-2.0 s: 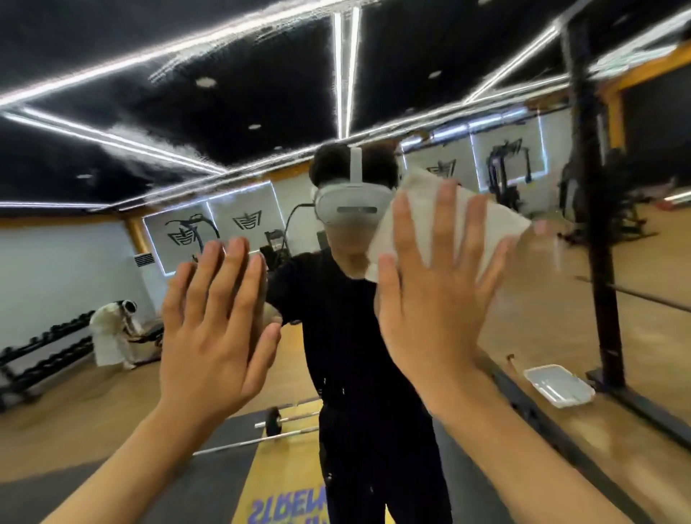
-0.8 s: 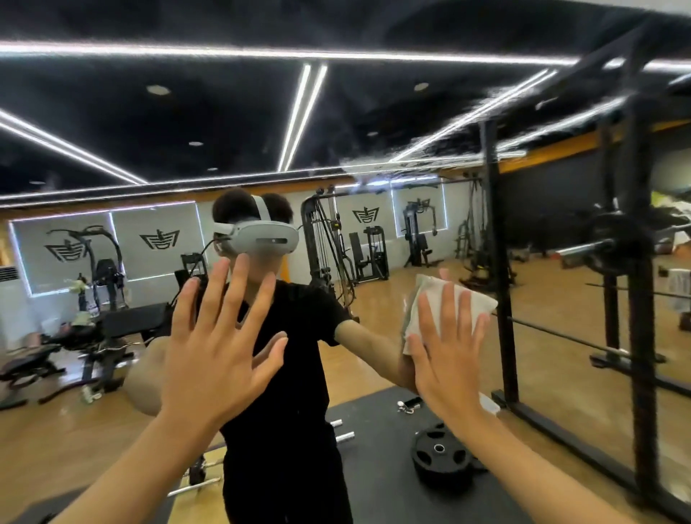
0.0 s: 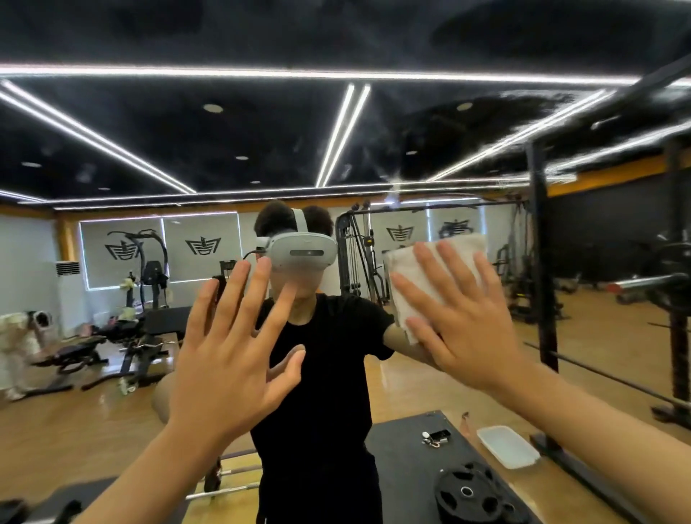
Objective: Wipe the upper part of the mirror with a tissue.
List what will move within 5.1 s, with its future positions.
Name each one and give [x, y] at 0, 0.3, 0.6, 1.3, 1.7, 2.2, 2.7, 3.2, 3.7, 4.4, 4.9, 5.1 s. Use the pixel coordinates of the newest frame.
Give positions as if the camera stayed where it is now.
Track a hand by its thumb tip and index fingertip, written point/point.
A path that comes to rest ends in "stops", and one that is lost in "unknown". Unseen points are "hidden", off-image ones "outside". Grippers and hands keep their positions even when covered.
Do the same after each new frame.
folded white tissue: [437, 283] [391, 151] [409, 313] [403, 150] [380, 120] [446, 155] [310, 199] [554, 214] [373, 306] [363, 333] [363, 338] [359, 347]
left hand: [297, 342]/[283, 276] [293, 338]/[282, 274] [294, 341]/[281, 275] [294, 342]/[281, 277] [296, 340]/[284, 275] [292, 342]/[281, 278] [291, 338]/[276, 275] [293, 338]/[272, 270] [283, 334]/[269, 271] [285, 332]/[274, 271] [83, 370]/[82, 294] [82, 366]/[71, 291]
right hand: [411, 311]/[397, 266] [353, 172]/[366, 112] [393, 353]/[379, 297] [377, 177]/[371, 123] [334, 137]/[346, 80] [417, 178]/[419, 125] [276, 218]/[278, 163] [523, 217]/[538, 177] [354, 329]/[347, 281] [331, 343]/[347, 296] [332, 344]/[352, 297] [330, 355]/[354, 308]

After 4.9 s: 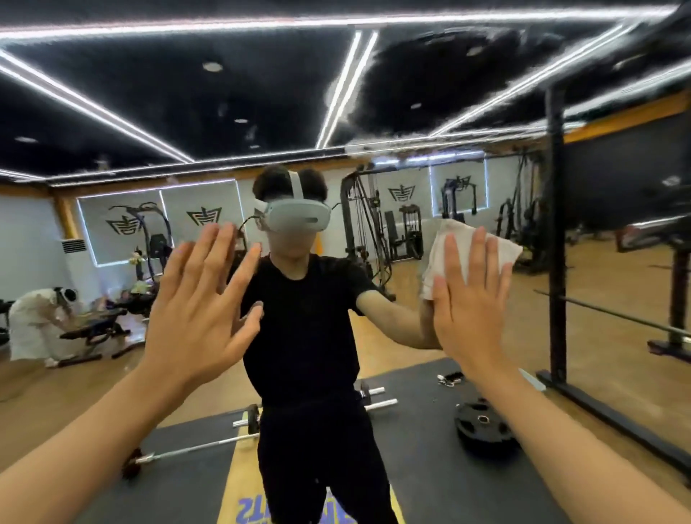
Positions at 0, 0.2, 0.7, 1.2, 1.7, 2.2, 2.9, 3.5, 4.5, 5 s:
folded white tissue: [470, 266] [466, 273] [407, 146] [375, 104] [388, 201] [218, 119] [153, 116] [349, 130] [295, 201] [294, 207]
left hand: [259, 299]/[250, 239] [255, 297]/[241, 237] [254, 298]/[240, 238] [256, 300]/[242, 240] [255, 299]/[240, 240] [254, 302]/[241, 244] [252, 301]/[239, 243] [256, 299]/[240, 243] [253, 300]/[241, 244] [65, 317]/[56, 253]
right hand: [443, 273]/[454, 234] [442, 282]/[456, 244] [379, 161]/[392, 115] [349, 121]/[351, 70] [369, 224]/[356, 179] [215, 152]/[191, 103] [126, 151]/[101, 93] [312, 136]/[330, 85] [260, 222]/[264, 167] [261, 227]/[272, 175]

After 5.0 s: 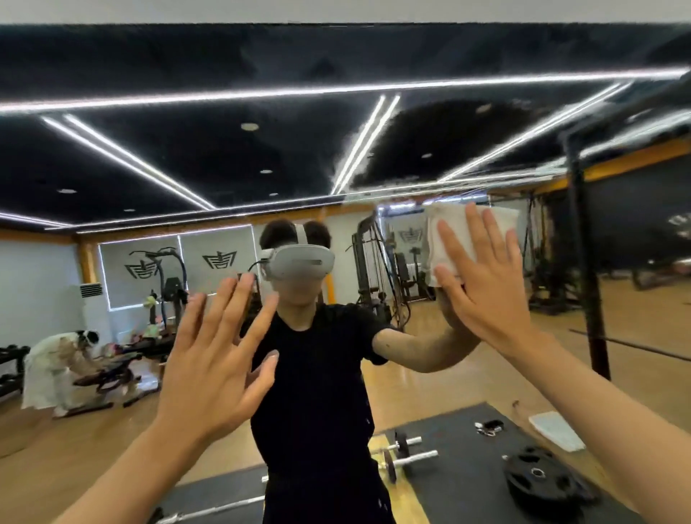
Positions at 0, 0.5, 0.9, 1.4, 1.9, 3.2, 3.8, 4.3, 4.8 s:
folded white tissue: [472, 247] [355, 235] [576, 218] [422, 291] [423, 302] [441, 189] [381, 213] [360, 275] [337, 173]
left hand: [272, 349]/[267, 290] [275, 352]/[271, 294] [279, 351]/[270, 293] [279, 359]/[267, 295] [281, 354]/[269, 293] [280, 352]/[270, 295] [279, 353]/[270, 298] [252, 366]/[253, 304] [142, 389]/[135, 326]
right hand: [439, 266]/[444, 220] [317, 255]/[334, 207] [556, 213]/[581, 191] [400, 317]/[396, 270] [384, 309]/[411, 266] [405, 204]/[423, 162] [348, 238]/[352, 190] [330, 298]/[334, 251] [298, 186]/[331, 143]

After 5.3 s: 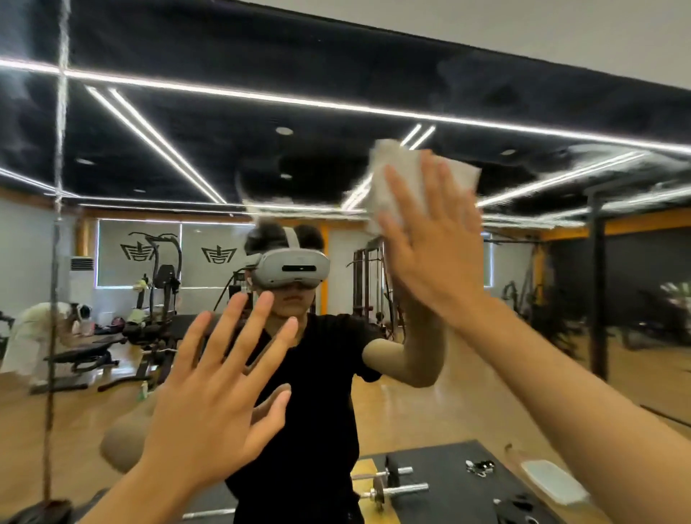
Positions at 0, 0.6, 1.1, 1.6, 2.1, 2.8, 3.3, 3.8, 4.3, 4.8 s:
folded white tissue: [422, 192] [273, 193] [538, 222] [406, 243] [325, 264] [353, 321] [518, 318] [443, 363] [485, 370] [441, 279]
left hand: [282, 384]/[285, 317] [279, 383]/[274, 324] [286, 383]/[284, 315] [284, 383]/[267, 305] [283, 380]/[247, 303] [277, 370]/[256, 301] [272, 370]/[261, 303] stops
right hand: [392, 217]/[401, 168] [225, 229]/[235, 165] [505, 222]/[538, 193] [378, 271]/[387, 220] [281, 288]/[304, 234] [308, 346]/[332, 294] [482, 320]/[520, 291] [410, 386]/[414, 336] [452, 391]/[452, 341] [407, 309]/[414, 256]

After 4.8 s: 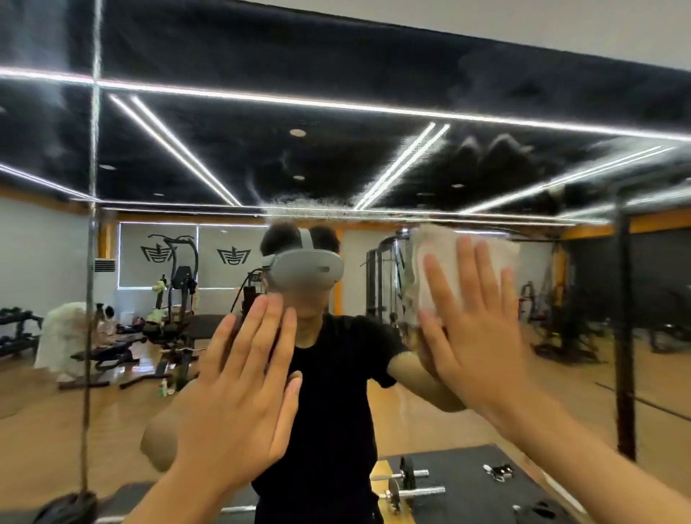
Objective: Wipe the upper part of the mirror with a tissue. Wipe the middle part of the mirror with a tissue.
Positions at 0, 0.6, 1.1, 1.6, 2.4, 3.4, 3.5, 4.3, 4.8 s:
folded white tissue: [464, 277] [400, 278] [339, 193] [519, 174] [539, 216] [314, 238] [306, 285] [257, 320] [209, 320]
left hand: [294, 369]/[282, 306] [293, 368]/[282, 304] [294, 368]/[281, 303] [295, 370]/[283, 304] [292, 367]/[280, 303] [92, 373]/[78, 294] stops
right hand: [429, 307]/[436, 253] [368, 311]/[366, 256] [304, 228]/[313, 167] [483, 191]/[504, 147] [504, 237]/[515, 190] [268, 259]/[288, 204] [267, 306]/[281, 251] [234, 355]/[227, 299] [197, 363]/[175, 307]

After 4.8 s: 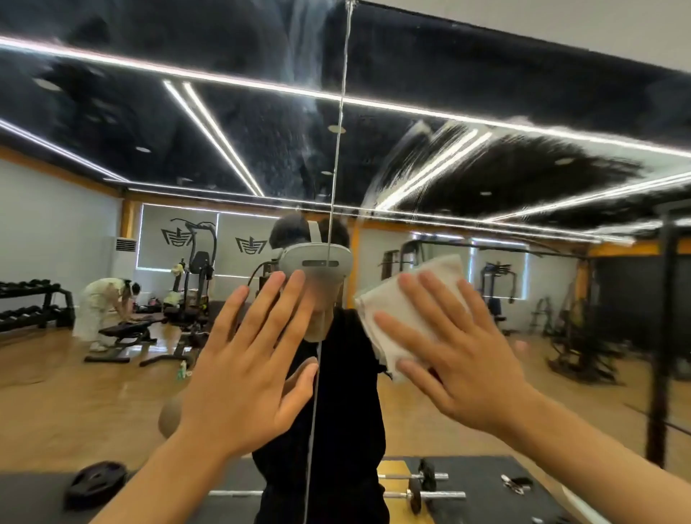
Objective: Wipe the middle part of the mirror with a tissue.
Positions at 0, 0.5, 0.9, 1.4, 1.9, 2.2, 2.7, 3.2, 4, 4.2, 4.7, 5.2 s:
folded white tissue: [416, 316] [349, 141] [512, 163] [365, 369] [367, 411] [434, 230] [432, 326] outside [364, 469] [368, 472] [361, 512] outside
left hand: [310, 354]/[304, 286] [305, 353]/[299, 285] [310, 350]/[301, 284] [298, 346]/[292, 284] [302, 349]/[314, 294] [309, 351]/[319, 297] [314, 354]/[321, 295] [311, 369]/[317, 302] [278, 499]/[293, 431] outside/[283, 464] outside/[280, 468] outside/[287, 476]
right hand: [402, 354]/[383, 302] [307, 161]/[315, 104] [470, 179]/[487, 129] [344, 407]/[327, 354] [341, 444]/[331, 388] [402, 250]/[410, 200] [397, 353]/[400, 298] outside/[334, 516] [319, 503]/[343, 444] [318, 504]/[345, 446] outside/[334, 470] outside/[346, 510]

